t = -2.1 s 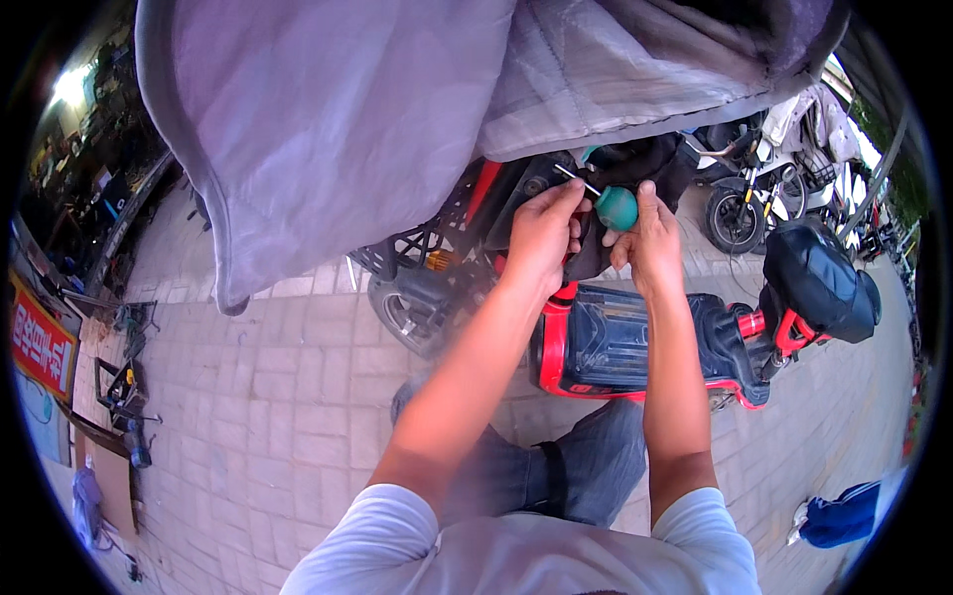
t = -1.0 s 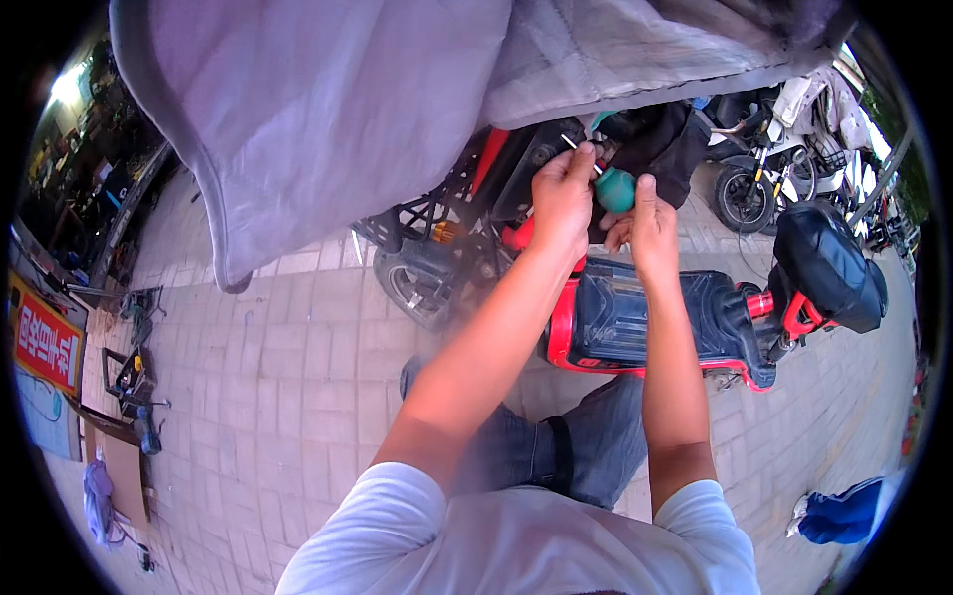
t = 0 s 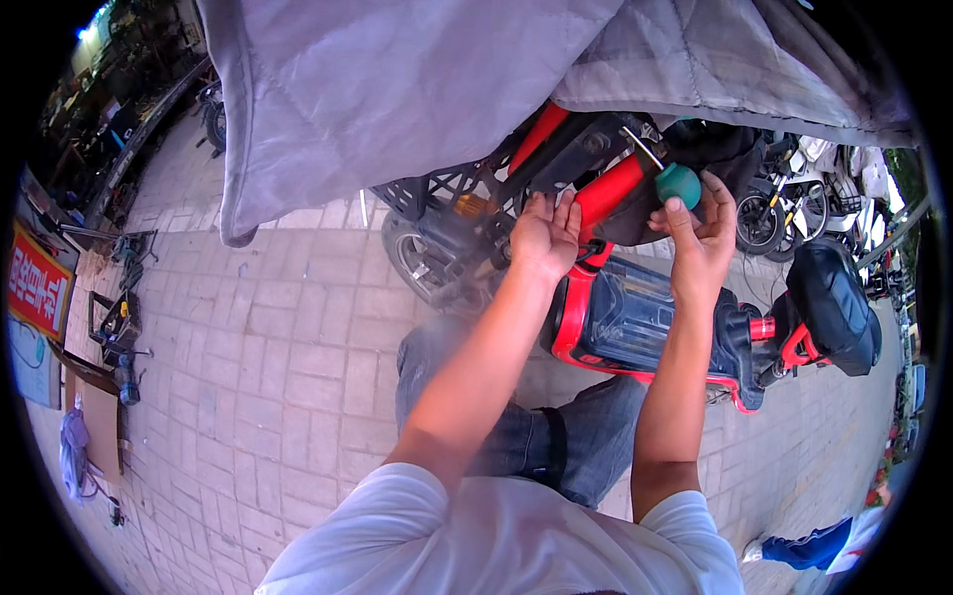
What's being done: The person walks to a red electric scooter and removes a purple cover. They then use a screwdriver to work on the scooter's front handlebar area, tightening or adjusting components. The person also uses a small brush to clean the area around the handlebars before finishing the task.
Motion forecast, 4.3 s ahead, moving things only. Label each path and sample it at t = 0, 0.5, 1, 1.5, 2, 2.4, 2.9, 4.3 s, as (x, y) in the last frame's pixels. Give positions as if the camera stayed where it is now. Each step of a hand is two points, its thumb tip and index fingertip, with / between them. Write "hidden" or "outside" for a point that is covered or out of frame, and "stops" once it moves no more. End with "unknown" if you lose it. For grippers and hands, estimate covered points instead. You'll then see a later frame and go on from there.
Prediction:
screwdriver with round green handle: (673, 181) (665, 188) (658, 181) (658, 185) (639, 184) (655, 180) (655, 183) hidden
left hand: (535, 191)/(546, 187) (532, 187)/(546, 184) (529, 177)/(542, 177) (527, 175)/(541, 177) (527, 177)/(541, 179) (528, 164)/(505, 133) (564, 148)/(526, 90) (550, 357)/(549, 339)
right hand: (677, 198)/(693, 177) (673, 194)/(679, 181) (675, 185)/(673, 178) (668, 195)/(663, 183) (653, 189)/(642, 187) (667, 181)/(640, 189) (659, 191)/(637, 204) (665, 323)/(664, 318)

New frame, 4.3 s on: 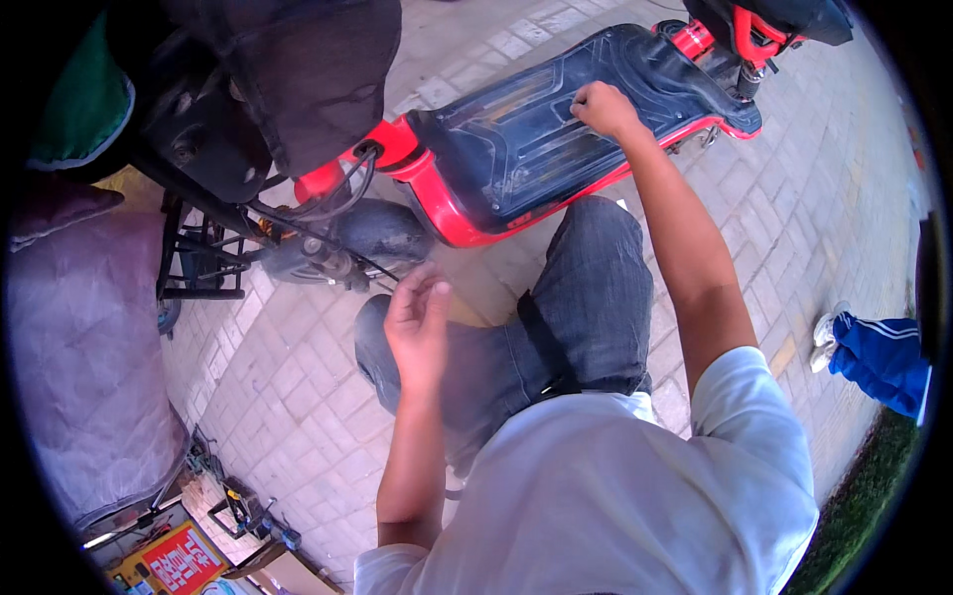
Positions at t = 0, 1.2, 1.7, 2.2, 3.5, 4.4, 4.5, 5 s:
screwdriver with round green handle: hidden (528, 230) (519, 267) (500, 277) (501, 45) (535, 18) (531, 16) (446, 55)
small metal screw: hidden hidden (421, 281) (402, 274) (439, 8) (461, 3) (456, 5) (355, 70)
scooter handlebar with display and purple cover: hidden hidden hidden hidden (93, 82) hidden hidden (60, 151)
left hand: (445, 286)/(434, 267) (426, 296)/(430, 292) (415, 289)/(421, 274) (398, 283)/(405, 272) (603, 77)/(594, 43) unknown
right hand: (576, 113)/(574, 108) (532, 223)/(523, 208) (511, 292)/(523, 237) (498, 309)/(501, 251) (512, 33)/(504, 46) (540, 10)/(537, 23) (537, 9)/(535, 21) (444, 46)/(447, 59)

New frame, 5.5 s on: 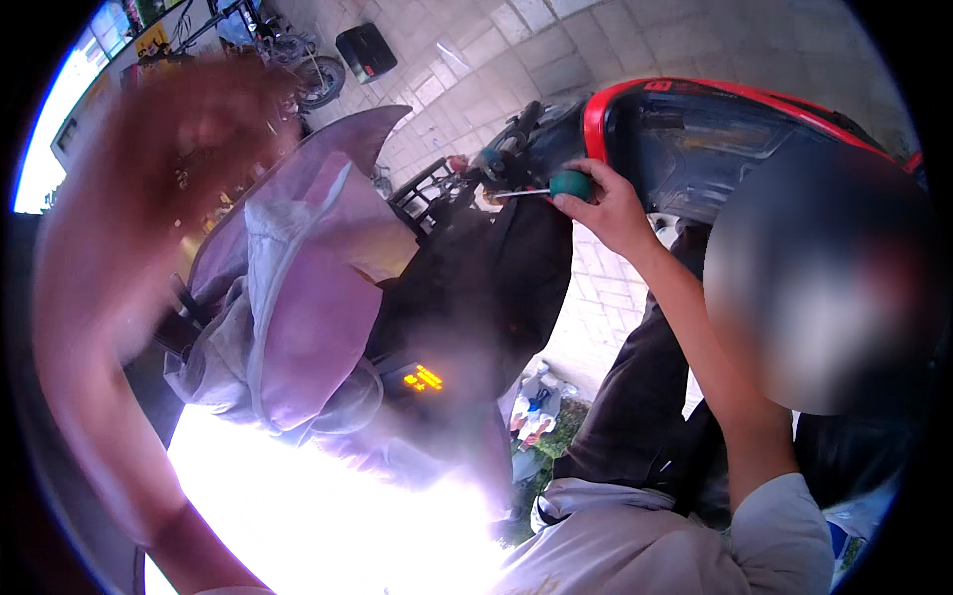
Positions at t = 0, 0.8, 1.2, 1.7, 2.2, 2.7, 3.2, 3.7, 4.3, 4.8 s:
screwdriver with round green handle: (566, 187) (527, 216) (520, 218) (509, 211) (512, 215) (520, 205) (512, 218) (525, 203) (512, 212) (526, 197)
left hand: (337, 111)/(320, 67) (449, 210)/(439, 215) (473, 220)/(463, 232) (466, 209)/(464, 226) (471, 209)/(464, 225) (468, 212)/(455, 228) (456, 211)/(449, 217) (452, 217)/(460, 204) (459, 212)/(471, 197) (462, 221)/(444, 212)
right hand: (570, 186)/(579, 156) (523, 232)/(531, 199) (513, 235)/(523, 201) (506, 228)/(515, 196) (516, 234)/(520, 204) (515, 219)/(522, 192) (523, 241)/(517, 205) (535, 225)/(523, 206) (523, 232)/(529, 215) (524, 207)/(532, 203)

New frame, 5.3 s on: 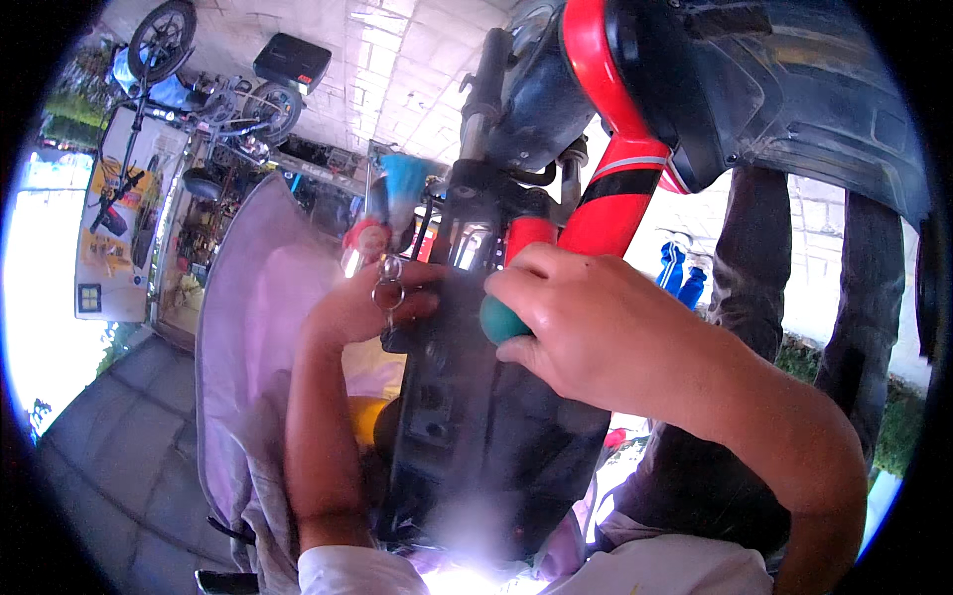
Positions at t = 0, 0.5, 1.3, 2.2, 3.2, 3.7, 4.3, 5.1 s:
screwdriver with round green handle: (502, 317) (509, 331) (558, 309) (587, 310) (510, 306) (507, 292) (521, 304) (541, 262)
left hand: (430, 302)/(440, 271) (449, 287)/(466, 271) (466, 284)/(484, 270) (463, 310)/(499, 262) (459, 310)/(465, 254) (467, 311)/(465, 276) (456, 311)/(463, 283) (458, 303)/(463, 290)
right hand: (522, 345)/(522, 305) (537, 366)/(513, 313) (589, 358)/(553, 283) (597, 380)/(594, 279) (533, 350)/(495, 286) (515, 325)/(489, 289) (535, 335)/(507, 297) (547, 297)/(522, 262)

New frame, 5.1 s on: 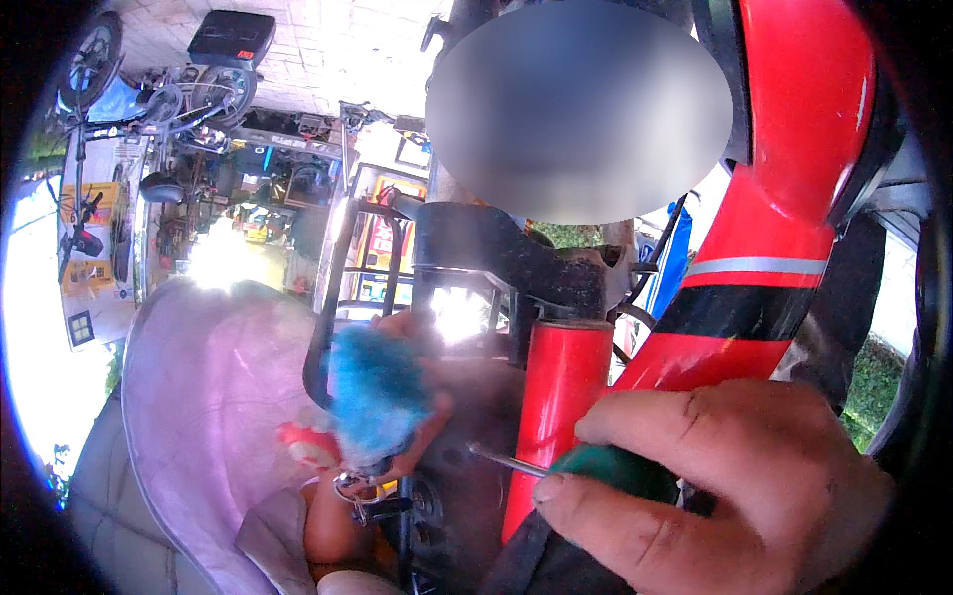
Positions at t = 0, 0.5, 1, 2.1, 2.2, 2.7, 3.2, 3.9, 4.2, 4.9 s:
screwdriver with round green handle: (596, 477) (589, 492) (585, 496) (546, 508) (544, 513) (537, 496) (521, 509) (520, 492) (523, 491) hidden
left hand: (454, 405)/(458, 364) (464, 404)/(476, 361) (469, 392)/(480, 364) (456, 397)/(443, 347) (459, 398)/(452, 350) (459, 383)/(470, 363) (471, 383)/(467, 346) (458, 349)/(461, 313) (452, 275)/(446, 240) unknown
right hand: (598, 541)/(565, 501) (583, 553)/(543, 514) (592, 589)/(583, 524) (550, 566)/(531, 523) (556, 552)/(535, 520) (557, 548)/(542, 490) (544, 556)/(535, 465) (523, 520)/(493, 433) (510, 506)/(511, 423) (568, 336)/(594, 235)

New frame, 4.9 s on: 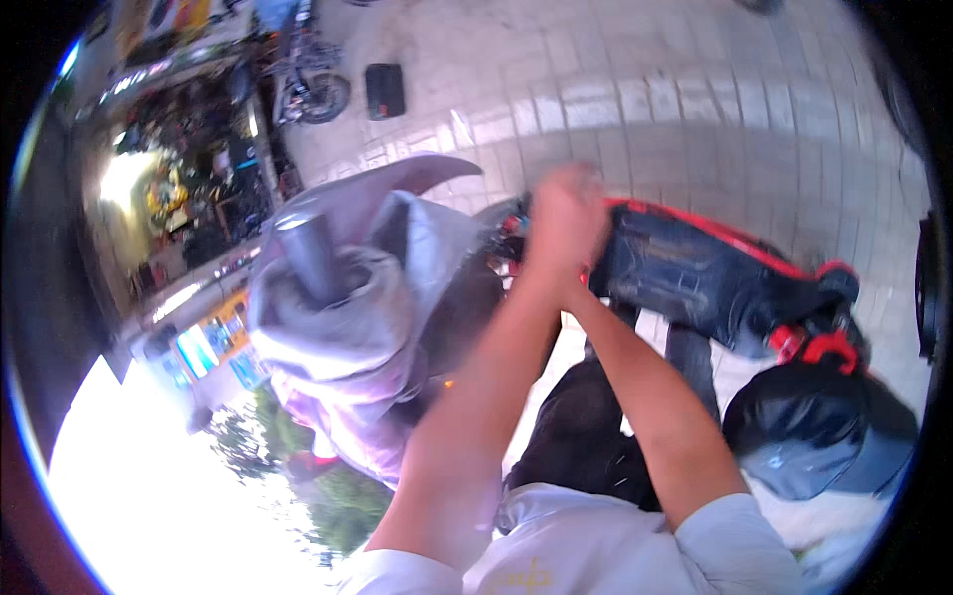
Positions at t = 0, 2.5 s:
scooter handlebar with display and purple cover: (444, 384) (462, 447)
left hand: (594, 196)/(587, 172) (435, 524)/(403, 519)
right hand: (529, 269)/(538, 257) (565, 244)/(561, 225)

